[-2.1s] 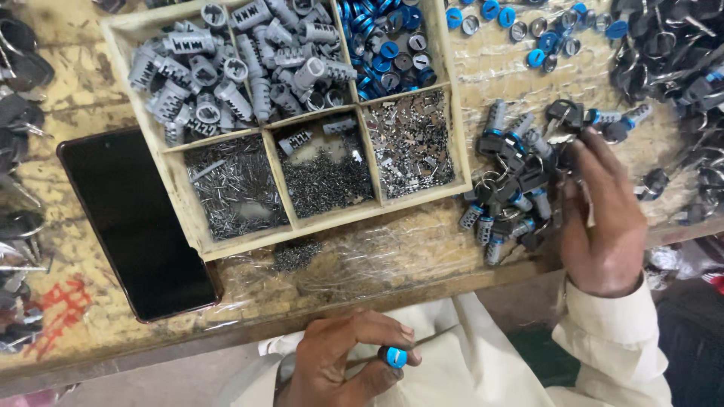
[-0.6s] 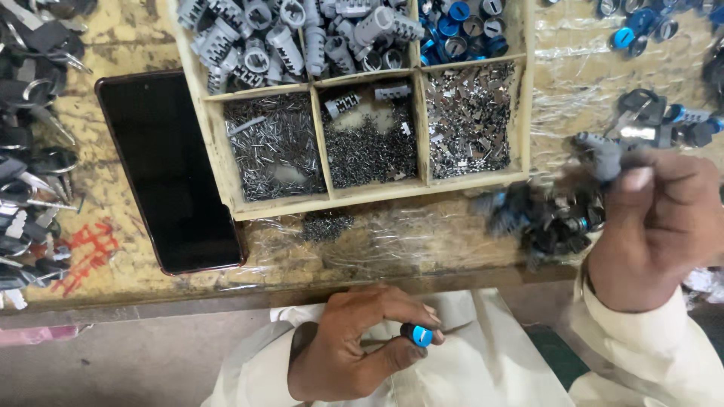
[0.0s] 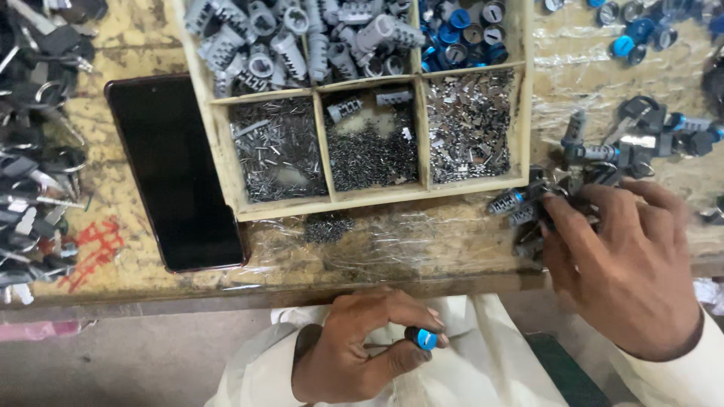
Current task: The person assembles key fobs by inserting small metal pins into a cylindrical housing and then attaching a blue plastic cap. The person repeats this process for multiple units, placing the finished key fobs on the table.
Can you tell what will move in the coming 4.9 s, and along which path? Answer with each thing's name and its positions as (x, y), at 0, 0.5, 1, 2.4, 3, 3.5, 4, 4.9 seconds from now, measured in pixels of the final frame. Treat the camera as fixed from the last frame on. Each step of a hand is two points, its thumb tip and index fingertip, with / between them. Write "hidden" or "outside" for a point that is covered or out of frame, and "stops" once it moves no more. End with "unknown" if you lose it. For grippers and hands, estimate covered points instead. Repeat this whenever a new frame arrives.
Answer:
blue-capped lock cylinder: (423, 338) (416, 325) (426, 307) hidden hidden hidden hidden hidden
bunch of keys with lock cylinders: (554, 194) (574, 216) (514, 345) hidden hidden hidden hidden hidden
left hand: (430, 349)/(432, 322) (425, 338)/(428, 313) (424, 321)/(430, 286) (408, 350)/(368, 251) (426, 349)/(413, 277) (425, 347)/(405, 274) (423, 344)/(413, 304) (352, 317)/(370, 320)
right hand: (554, 236)/(547, 195) (597, 236)/(610, 206) (502, 310)/(513, 293) (520, 105)/(510, 80) (508, 170)/(488, 153) (522, 213)/(514, 208) (517, 266)/(513, 253) (435, 292)/(414, 260)

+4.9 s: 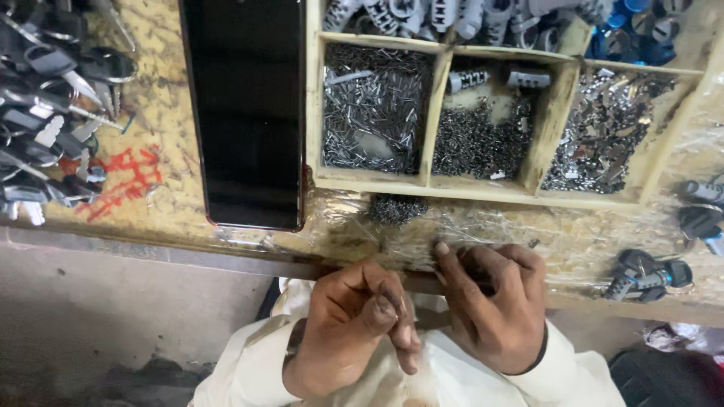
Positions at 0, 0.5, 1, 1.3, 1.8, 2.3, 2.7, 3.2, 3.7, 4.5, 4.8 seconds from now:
small metal lock wafers: (388, 296) (406, 328) (411, 318) (428, 327) (433, 311) (464, 327) (473, 331) (442, 306) (455, 284) (439, 289) (450, 292)
left hand: (391, 302)/(403, 307) (406, 317)/(409, 321) (403, 314)/(415, 313) (421, 327)/(428, 328) (424, 313)/(427, 303) (455, 333)/(452, 323) (462, 334)/(460, 333) (432, 310)/(434, 305) (449, 299)/(448, 284) (433, 285)/(436, 281) (443, 299)/(444, 292)
right hand: (460, 286)/(453, 252) (472, 262)/(470, 236) (479, 274)/(475, 242) (491, 267)/(503, 261) (487, 275)/(497, 266) (486, 334)/(485, 326) (493, 330)/(498, 326) (440, 280)/(431, 239) (470, 172)/(458, 156) (472, 216)/(469, 223) (470, 308)/(497, 308)

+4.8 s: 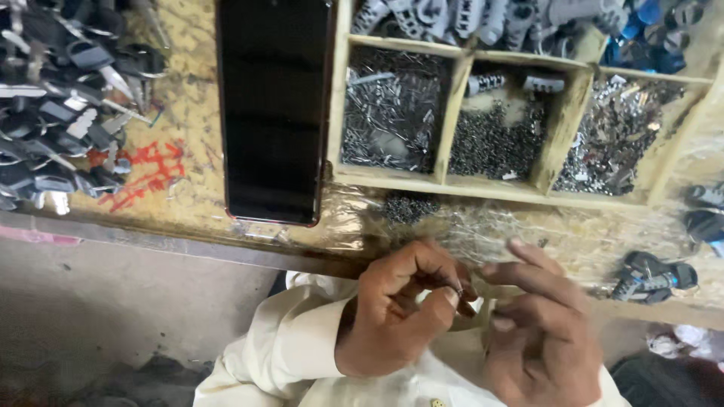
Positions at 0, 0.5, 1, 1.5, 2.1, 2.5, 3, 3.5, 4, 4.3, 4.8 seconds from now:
small metal lock wafers: (457, 292) (473, 305) (469, 303) (457, 302) (451, 299) (475, 314) (480, 318) (473, 313) (478, 317) (478, 320) (439, 310)
left hand: (450, 298)/(451, 291) (462, 309)/(465, 300) (458, 307)/(462, 301) (451, 311)/(456, 304) (444, 305)/(448, 298) (463, 318)/(468, 310) (469, 324)/(465, 315) (463, 318)/(462, 310) (463, 322)/(461, 313) (466, 325)/(464, 315) (445, 312)/(453, 310)
right hand: (476, 308)/(502, 309) (486, 310)/(501, 314) (480, 312)/(507, 312) (516, 305)/(516, 317) (517, 263)/(523, 250) (495, 319)/(505, 297) (491, 320)/(498, 310) (498, 322)/(497, 300) (493, 313)/(494, 310) (493, 315)/(495, 313) (520, 288)/(531, 274)

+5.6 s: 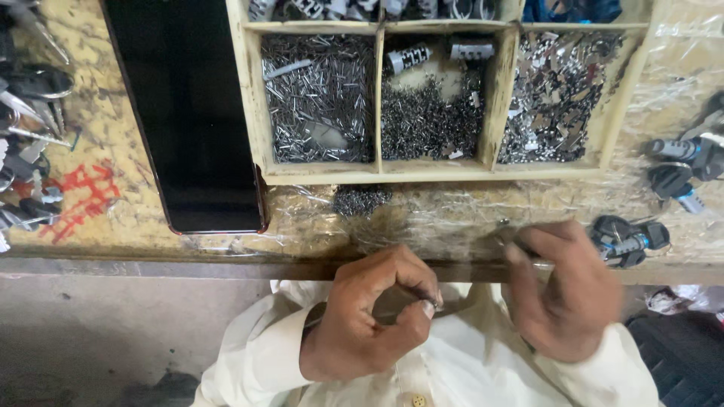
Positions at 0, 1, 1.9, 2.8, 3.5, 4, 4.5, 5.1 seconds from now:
gray slotted cylinder housing: (472, 51) (472, 51) (472, 51) (461, 302) (453, 320) (448, 323) hidden hidden
small metal lock wafers: (437, 304) (452, 303) (431, 281) (435, 315) (440, 311) hidden hidden hidden
left hand: (427, 308)/(427, 299) (439, 309)/(441, 301) (423, 288)/(428, 278) (422, 317)/(421, 312) (430, 334)/(421, 326) (438, 334)/(443, 319) (448, 294)/(442, 292) (434, 290)/(429, 284)
right hand: (504, 246)/(519, 228) (462, 312)/(479, 306) (475, 154)/(448, 117) (468, 299)/(475, 277) (484, 323)/(477, 291) (524, 250)/(533, 212) outside (534, 255)/(537, 252)

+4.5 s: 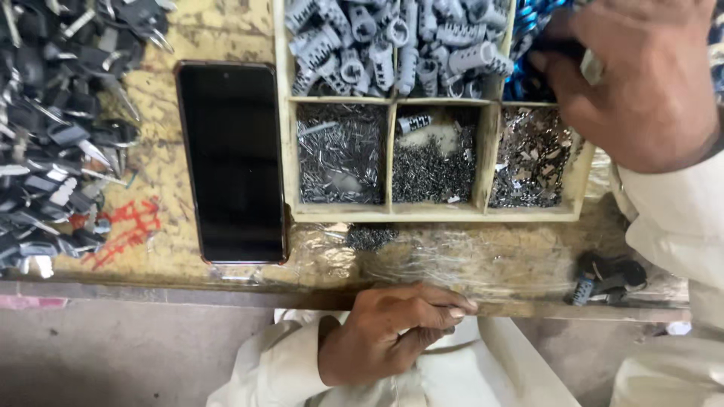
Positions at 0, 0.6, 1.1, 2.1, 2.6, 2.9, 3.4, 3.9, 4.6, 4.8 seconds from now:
gray slotted cylinder housing: hidden hidden hidden (431, 384) (435, 339) (428, 314) (445, 331) hidden hidden hidden
blue plastic cap: hidden (498, 298) (464, 326) (434, 383) (438, 338) (433, 313) (449, 331) hidden hidden hidden
black keys with blue-capped cylinder: (597, 277) (597, 277) (597, 277) (597, 277) (618, 295) (544, 280) (524, 313) hidden hidden hidden
left hand: (448, 330)/(442, 327) (435, 325)/(430, 318) (429, 338)/(430, 327) (442, 378)/(445, 359) (430, 353)/(434, 329) (422, 325)/(426, 303) (436, 346)/(437, 313) (426, 389)/(383, 257) (440, 367)/(435, 313) (440, 351)/(444, 340)
right hand: (566, 77)/(561, 44) (525, 293)/(527, 289) (473, 339)/(481, 315) (546, 367)/(575, 346) (619, 346)/(627, 326) (501, 326)/(500, 290) (498, 369)/(513, 324) (552, 210)/(536, 192) (514, 305)/(518, 297) (480, 329)/(482, 318)

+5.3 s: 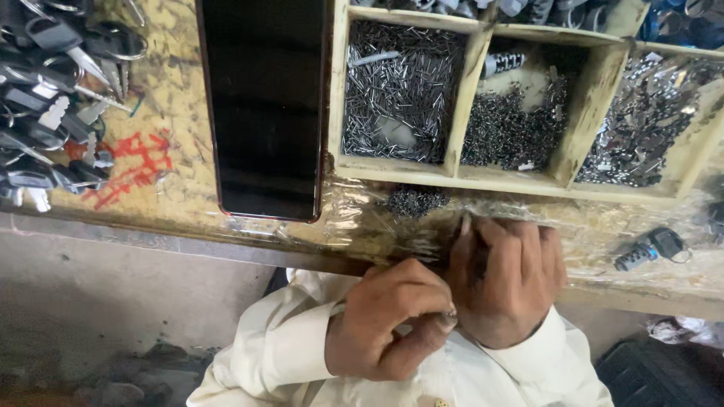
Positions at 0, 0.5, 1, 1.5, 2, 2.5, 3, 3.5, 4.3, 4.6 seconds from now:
small metal lock wafers: (450, 314) (465, 309) (482, 312) (462, 301) (444, 277) (452, 263) (443, 275) (453, 285) (483, 306) (484, 302)
left hand: (448, 322)/(444, 313) (460, 319)/(462, 303) (473, 313)/(470, 308) (456, 305)/(451, 290) (441, 285)/(441, 272) (445, 275)/(444, 262) (438, 277)/(453, 261) (459, 288)/(463, 276) (474, 311)/(474, 300) (467, 309)/(468, 298)
right hand: (482, 241)/(493, 233) (493, 335)/(511, 328) (502, 315)/(500, 308) (488, 297)/(483, 286) (460, 278)/(460, 252) (488, 154)/(450, 125) (482, 261)/(501, 249) (535, 281)/(530, 281) (489, 302)/(496, 299) (493, 314)/(510, 306)

